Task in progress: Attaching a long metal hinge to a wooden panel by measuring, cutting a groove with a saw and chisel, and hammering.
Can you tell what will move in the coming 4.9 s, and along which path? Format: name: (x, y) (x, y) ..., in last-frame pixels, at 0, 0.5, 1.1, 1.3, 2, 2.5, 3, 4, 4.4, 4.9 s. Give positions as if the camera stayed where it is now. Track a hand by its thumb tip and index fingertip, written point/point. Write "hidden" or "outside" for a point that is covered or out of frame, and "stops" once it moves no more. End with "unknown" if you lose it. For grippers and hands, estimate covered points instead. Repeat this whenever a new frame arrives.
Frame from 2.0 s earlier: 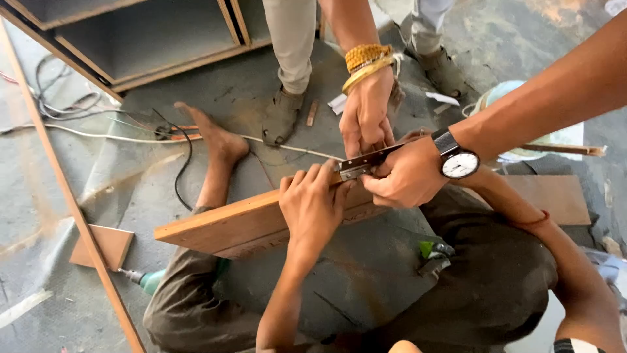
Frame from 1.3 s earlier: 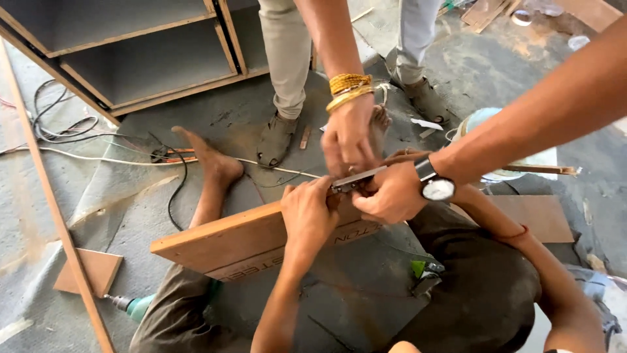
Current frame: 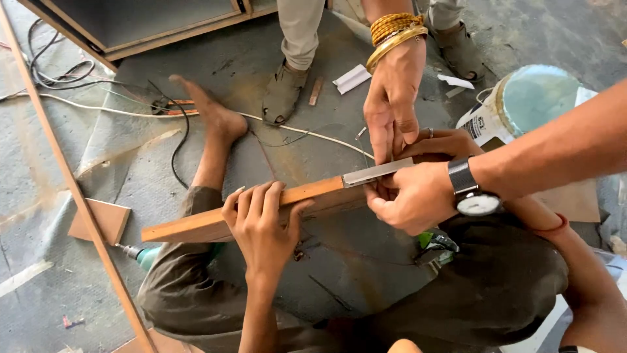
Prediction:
wooden panel: (292, 204) (287, 203) (283, 209) (280, 208) (288, 204) (287, 205) (289, 205) (286, 208) (284, 207) (316, 196)
metal hinge: (377, 173) (384, 168) (385, 172) (381, 169) (400, 163) (400, 164) (396, 165) (390, 165) (389, 161) (353, 127)
left hand: (306, 200)/(279, 186) (345, 194)/(324, 166) (346, 191)/(352, 166) (344, 190)/(347, 163) (358, 181)/(355, 160) (356, 181)/(354, 159) (354, 180)/(352, 160) (351, 182)/(348, 160) (357, 181)/(344, 157) (271, 212)/(242, 188)
right hand: (358, 158)/(351, 163) (367, 152)/(359, 156) (365, 174)/(355, 174) (371, 175)/(360, 171) (423, 171)/(408, 150) (417, 172)/(407, 155) (416, 172)/(405, 157) (404, 166)/(394, 152) (402, 155)/(393, 143) (363, 123)/(369, 118)

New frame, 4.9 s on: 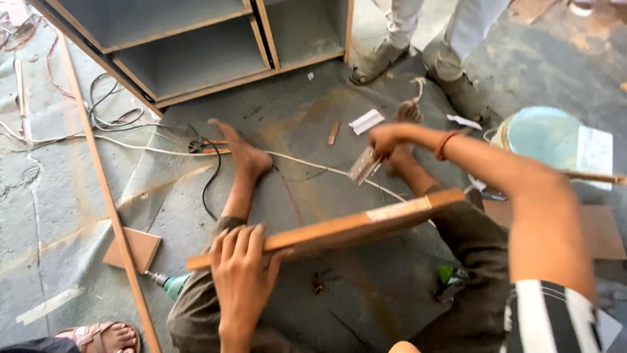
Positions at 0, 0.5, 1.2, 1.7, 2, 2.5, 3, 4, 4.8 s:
wooden panel: (328, 233) (323, 226) (348, 232) (314, 219) (304, 164) (337, 200) (342, 232) (346, 224) (328, 232)
left hand: (286, 248)/(261, 225) (275, 242)/(247, 226) (239, 253)/(209, 235) (176, 197)/(202, 189) (259, 70)/(279, 97) (323, 99)/(338, 109) (344, 233)/(327, 185) (322, 236)/(354, 195) (283, 247)/(321, 214)
right hand: (375, 161)/(380, 157) (366, 164)/(370, 164) (440, 206)/(425, 192) (428, 211)/(422, 203) (479, 146)/(481, 133) (404, 124)/(412, 108) (378, 172)/(380, 169) (446, 170)/(438, 163) (432, 201)/(422, 198)

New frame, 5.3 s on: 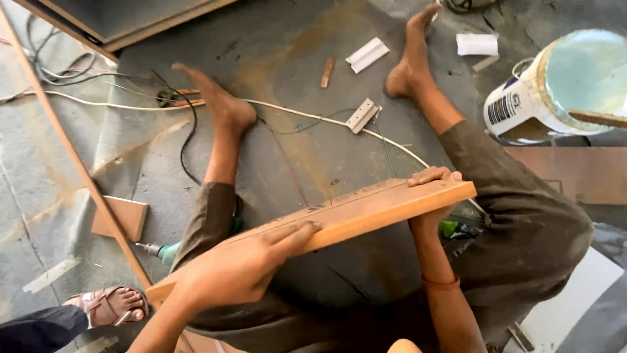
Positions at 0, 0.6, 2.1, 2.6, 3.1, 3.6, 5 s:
wooden panel: (323, 224) (327, 202) (274, 236) (285, 222) (279, 220) (276, 223) (273, 223)
hand saw: hidden (533, 226) (525, 234) (364, 192) (345, 186) (346, 193) (355, 187)
left hand: (270, 267)/(314, 221) (325, 202)/(306, 191) (347, 202)/(318, 203) (331, 208)/(319, 189) (332, 206)/(323, 186) stops
right hand: (460, 179)/(432, 182) (457, 229)/(454, 232) (526, 308)/(519, 319) (405, 286)/(407, 275) (378, 280)/(382, 270) (375, 286)/(382, 271) (378, 290)/(384, 280)

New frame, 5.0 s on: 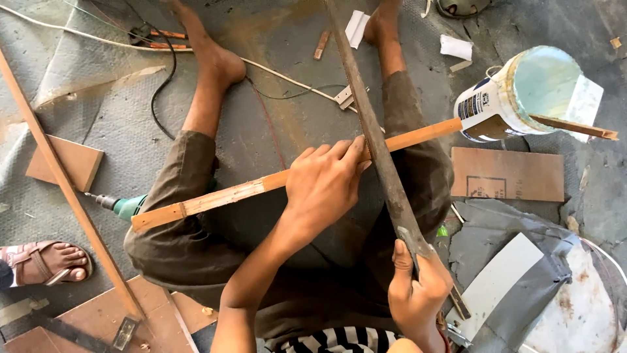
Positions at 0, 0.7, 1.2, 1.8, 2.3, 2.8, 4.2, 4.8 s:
hand saw: (377, 147) (382, 170) (384, 149) (378, 149) (376, 147) (378, 159) (374, 154) (378, 164)
left hand: (364, 165)/(360, 137) (350, 151)/(354, 131) (352, 157)/(356, 137) (358, 159)/(357, 136) (351, 160)/(356, 139) (346, 150)/(352, 131) (346, 147)/(349, 132) (340, 155)/(344, 140)
right hand: (400, 243)/(404, 235) (407, 263)/(414, 247) (404, 231)/(404, 227) (401, 237)/(401, 236) (399, 238)/(401, 234) (404, 254)/(409, 241) (398, 241)/(399, 232) (400, 247)/(406, 232)

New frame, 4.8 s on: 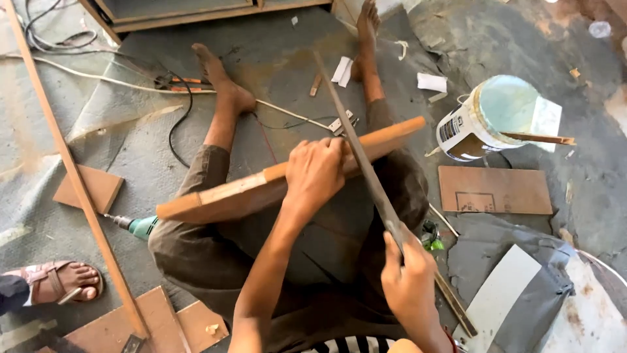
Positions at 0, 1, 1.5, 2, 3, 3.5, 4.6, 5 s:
wooden panel: (292, 176) (292, 174) (294, 172) (296, 169) (295, 172) (293, 167) (307, 166) (283, 174)
hand saw: (364, 165) (366, 167) (345, 136) (340, 120) (354, 146) (501, 128) (351, 158) (353, 162)
left hand: (333, 162)/(336, 150) (331, 160)/(334, 145) (333, 155)/(334, 141) (332, 157)/(336, 141) (331, 158)/(335, 141) (345, 150)/(339, 139) (336, 140)/(332, 138) (322, 164)/(326, 148)
right hand: (388, 235)/(392, 222) (392, 238)/(395, 225) (383, 219)/(385, 206) (375, 205)/(377, 193) (391, 226)/(391, 214) (470, 219)/(460, 216) (395, 226)/(395, 216) (381, 230)/(383, 218)

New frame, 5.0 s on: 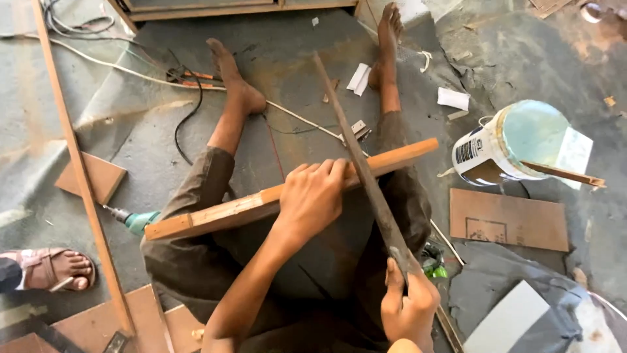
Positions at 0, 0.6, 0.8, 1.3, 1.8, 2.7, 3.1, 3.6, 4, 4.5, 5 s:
wooden panel: (292, 193) (300, 188) (301, 188) (296, 191) (303, 190) (360, 173) (319, 166) (313, 179) (317, 177) (314, 182) (314, 182)
hand saw: (368, 181) (365, 169) (370, 173) (583, 194) (452, 191) (442, 167) stops
thin metal chisel: (315, 281) (315, 281) (315, 281) (315, 281) (315, 281) (302, 273) (297, 270) (389, 207) (370, 145) (317, 149) (337, 127)
left hand: (334, 185)/(339, 169) (338, 182)/(342, 162) (338, 182)/(341, 162) (351, 175)/(341, 167) (349, 179)/(346, 166) (365, 170)/(358, 159) (327, 163)/(314, 146) (339, 167)/(352, 141) (349, 145)/(350, 139) (288, 120)/(288, 109) (346, 148)/(349, 131)
right hand: (391, 261)/(394, 248) (396, 254)/(400, 241) (405, 268)/(408, 253) (490, 265)/(467, 276) (461, 220)/(460, 231) (474, 245)/(474, 238) (314, 267)/(315, 269) (381, 207)/(375, 206) (381, 151)/(379, 141) (354, 170)/(355, 142) (347, 181)/(347, 160)

